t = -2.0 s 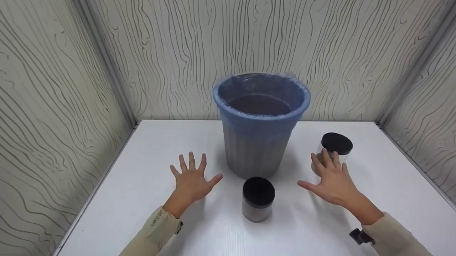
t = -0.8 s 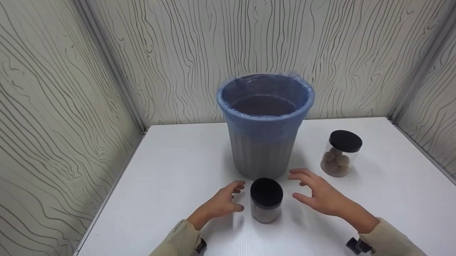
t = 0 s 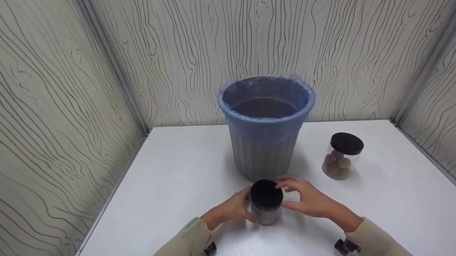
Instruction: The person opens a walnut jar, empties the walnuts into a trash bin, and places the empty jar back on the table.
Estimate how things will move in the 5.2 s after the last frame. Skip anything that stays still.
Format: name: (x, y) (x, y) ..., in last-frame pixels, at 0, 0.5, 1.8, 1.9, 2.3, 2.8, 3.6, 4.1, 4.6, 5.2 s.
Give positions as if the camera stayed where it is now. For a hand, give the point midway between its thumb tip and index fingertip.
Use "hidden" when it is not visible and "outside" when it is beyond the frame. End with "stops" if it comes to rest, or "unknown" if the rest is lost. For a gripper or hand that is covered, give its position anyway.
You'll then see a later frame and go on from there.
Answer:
clear plastic jar of walnuts: (266, 210) (265, 210) (262, 203) (263, 202) (263, 201) (265, 200) (266, 195) stops
black round jar lid: (266, 193) (266, 193) (271, 192) (271, 191) (272, 190) (273, 190) (279, 185) stops
left hand: (265, 212) (270, 212) (268, 209) (268, 210) (268, 209) (269, 209) (271, 203) (271, 204) (274, 206) (275, 208)
right hand: (283, 202) (284, 205) (287, 204) (287, 203) (288, 202) (288, 202) (287, 194) (285, 190) (282, 190) (281, 193)

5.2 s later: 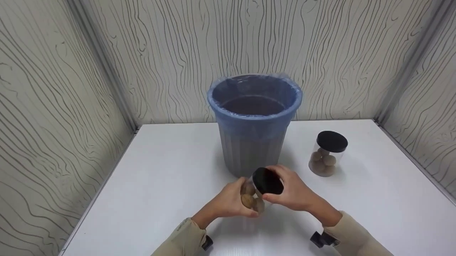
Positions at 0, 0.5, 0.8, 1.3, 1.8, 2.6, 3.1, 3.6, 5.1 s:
black round jar lid: (269, 182) (269, 183) (272, 182) (275, 181) stops
left hand: (262, 203) (263, 204) (263, 202) (264, 199) (265, 203) (266, 199) (268, 202) (270, 203) (272, 200)

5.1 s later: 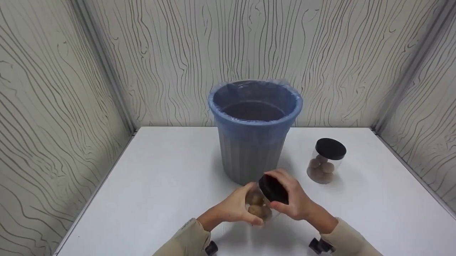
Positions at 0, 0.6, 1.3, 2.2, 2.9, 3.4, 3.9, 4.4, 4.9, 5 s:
clear plastic jar of walnuts: (261, 201) (262, 192) stops
black round jar lid: (274, 190) (273, 180) (272, 182) (272, 181) (273, 183) (272, 182) (271, 182) (273, 187) (272, 184) (273, 183)
right hand: (272, 192) (277, 185) (275, 187) (276, 184) (276, 189) (278, 187) (277, 186) (277, 191) (276, 186) (275, 187)

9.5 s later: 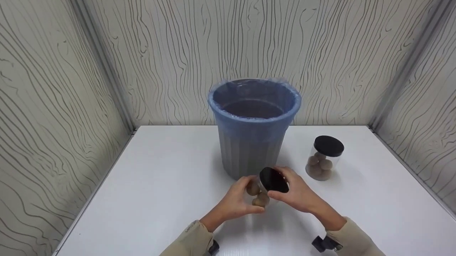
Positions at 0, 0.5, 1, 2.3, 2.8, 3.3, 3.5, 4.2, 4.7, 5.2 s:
clear plastic jar of walnuts: (263, 191) (263, 193) (263, 195) (263, 196) (257, 192) (252, 189) (248, 188) (239, 187) stops
black round jar lid: (274, 181) (275, 184) (275, 185) (279, 186) (283, 181) (291, 178) (292, 178) (293, 179) (292, 181) (290, 184)
left hand: (268, 199) (269, 201) (268, 202) (266, 204) (260, 199) (254, 197) (251, 196) (242, 195) stops
right hand: (276, 186) (275, 189) (276, 191) (281, 190) (284, 187) (291, 182) (293, 182) (296, 185) (296, 187) (293, 190)

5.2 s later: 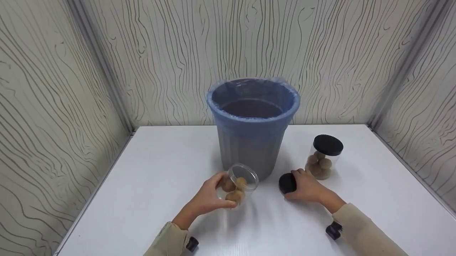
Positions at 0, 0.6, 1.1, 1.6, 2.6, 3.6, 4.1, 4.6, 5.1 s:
clear plastic jar of walnuts: (237, 186) (238, 185) (238, 184) (239, 184) (232, 174) (216, 148) (212, 139) (209, 129) (207, 113)
left hand: (241, 194) (241, 194) (242, 193) (243, 192) (234, 182) (220, 157) (216, 149) (213, 139) (209, 123)
right hand: (293, 190) (293, 191) (293, 192) (293, 192) (299, 156) (305, 111) (296, 105) stops

